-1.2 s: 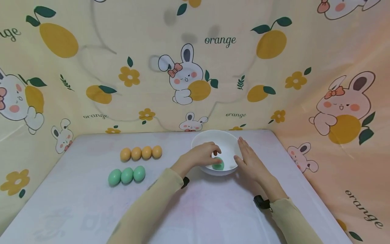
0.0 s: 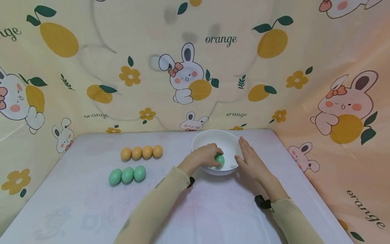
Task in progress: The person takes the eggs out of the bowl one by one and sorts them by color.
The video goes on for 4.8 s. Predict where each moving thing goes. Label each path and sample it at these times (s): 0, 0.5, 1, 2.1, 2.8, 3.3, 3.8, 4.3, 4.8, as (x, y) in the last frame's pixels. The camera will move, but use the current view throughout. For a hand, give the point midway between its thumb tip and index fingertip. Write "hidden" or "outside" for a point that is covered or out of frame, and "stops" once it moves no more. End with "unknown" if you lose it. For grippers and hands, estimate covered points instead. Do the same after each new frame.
green egg: (219, 161) (219, 159) (219, 154) (191, 149) (166, 154) (157, 162) (153, 171) (152, 173) (150, 172)
left hand: (226, 160) (226, 158) (225, 154) (196, 149) (172, 154) (163, 162) (159, 170) (157, 172) (156, 172)

